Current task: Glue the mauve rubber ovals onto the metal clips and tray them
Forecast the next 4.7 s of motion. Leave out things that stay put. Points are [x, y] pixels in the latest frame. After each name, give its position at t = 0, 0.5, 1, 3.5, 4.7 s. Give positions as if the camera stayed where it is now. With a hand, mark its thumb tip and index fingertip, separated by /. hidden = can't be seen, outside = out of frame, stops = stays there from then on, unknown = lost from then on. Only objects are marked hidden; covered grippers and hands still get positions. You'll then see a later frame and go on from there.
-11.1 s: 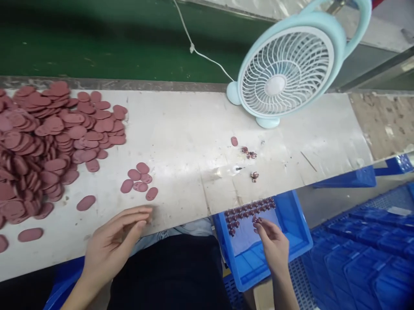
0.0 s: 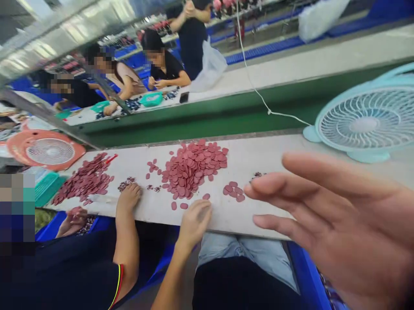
clear plastic glue bottle: hidden hidden [295, 158] [290, 206] [307, 187]
mauve rubber oval: [206, 196] [209, 190] [219, 191] [248, 195] [242, 195]
left hand: [210, 209]/[213, 203] [209, 192]/[207, 186] [219, 191]/[220, 189] [248, 200]/[248, 195] [238, 198]/[237, 195]

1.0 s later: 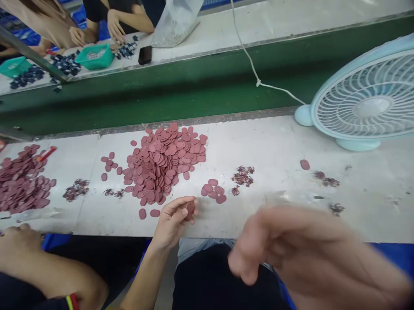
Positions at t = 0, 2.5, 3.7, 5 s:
clear plastic glue bottle: [301, 199] [275, 229] [291, 186] [291, 186]
mauve rubber oval: [190, 208] [226, 212] [218, 211] [245, 228]
metal clip: hidden hidden [236, 193] [250, 227]
left hand: [189, 207]/[193, 200] [225, 216]/[226, 208] [214, 213]/[213, 206] [243, 237]/[240, 236]
right hand: [282, 265]/[254, 235] [245, 220]/[256, 207] [229, 195]/[231, 191] [249, 230]/[246, 229]

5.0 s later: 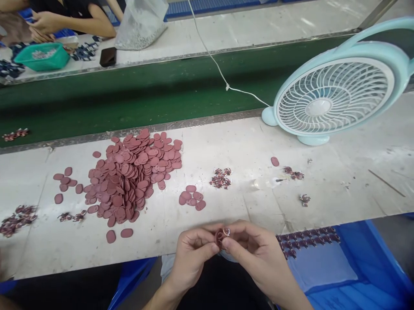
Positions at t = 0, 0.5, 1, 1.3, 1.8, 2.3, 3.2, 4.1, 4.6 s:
clear plastic glue bottle: [265, 183] [265, 183] [265, 183] [265, 183] [265, 183] [265, 183] [265, 183] [271, 227] [268, 243]
mauve rubber oval: [219, 236] [220, 236] [220, 235] [235, 234] [341, 270] [295, 271] hidden hidden hidden
metal clip: [225, 233] [227, 232] [227, 231] [242, 229] [352, 277] [300, 278] hidden hidden hidden
mauve rubber oval: hidden hidden hidden hidden [190, 197] [196, 207] [210, 230] [220, 236] [222, 235]
left hand: [219, 246]/[216, 244] [219, 244]/[219, 245] [219, 244]/[220, 245] [199, 232]/[200, 222] [194, 201]/[190, 197] unknown
right hand: [223, 238]/[221, 236] [225, 238]/[224, 235] [226, 239]/[225, 233] [246, 232]/[242, 226] [354, 277]/[348, 270] [293, 269]/[294, 267] [317, 261]/[311, 262] [262, 229]/[250, 218] [245, 241]/[249, 225]

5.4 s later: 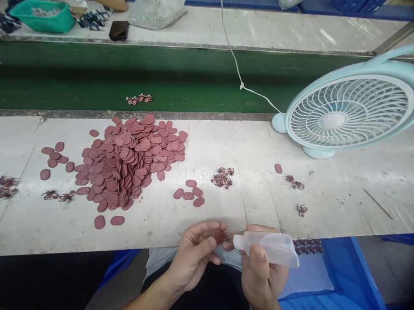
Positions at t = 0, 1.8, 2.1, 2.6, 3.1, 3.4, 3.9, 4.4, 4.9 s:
clear plastic glue bottle: [267, 247] hidden hidden hidden hidden [275, 200] stops
mauve rubber oval: [218, 236] hidden [146, 218] [170, 234] [194, 233] [203, 234] [212, 228] [215, 235] [218, 236]
metal clip: hidden hidden hidden hidden [242, 198] [252, 219] [219, 230] [229, 237] [226, 234]
bunch of metal clips: [139, 99] [190, 97] [210, 113] [224, 161] stops
right hand: [249, 241]/[249, 229] [179, 102]/[184, 96] [202, 114]/[207, 110] [218, 201]/[214, 185] [251, 207]/[238, 193] [251, 218]/[245, 215] [219, 238]/[217, 229] [228, 242]/[224, 235] [225, 243]/[220, 233]

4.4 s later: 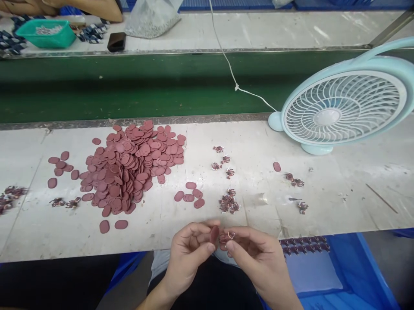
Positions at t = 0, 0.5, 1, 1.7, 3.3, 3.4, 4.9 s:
mauve rubber oval: [215, 235] [217, 237] [215, 237] [277, 245] hidden hidden hidden
metal clip: [228, 237] [225, 234] [222, 234] [286, 247] hidden hidden hidden
mauve rubber oval: [179, 195] [179, 195] [179, 195] [179, 195] [200, 232] [215, 239] [231, 248]
left hand: [213, 243]/[209, 233] [213, 244]/[214, 244] [210, 242]/[212, 249] [181, 212]/[188, 201] [202, 237]/[205, 228] [218, 243]/[221, 233] [226, 248]/[233, 238]
right hand: [226, 242]/[222, 235] [223, 242]/[219, 233] [220, 243]/[217, 232] [285, 248]/[282, 240] [318, 243]/[284, 234] [303, 207]/[269, 201] unknown

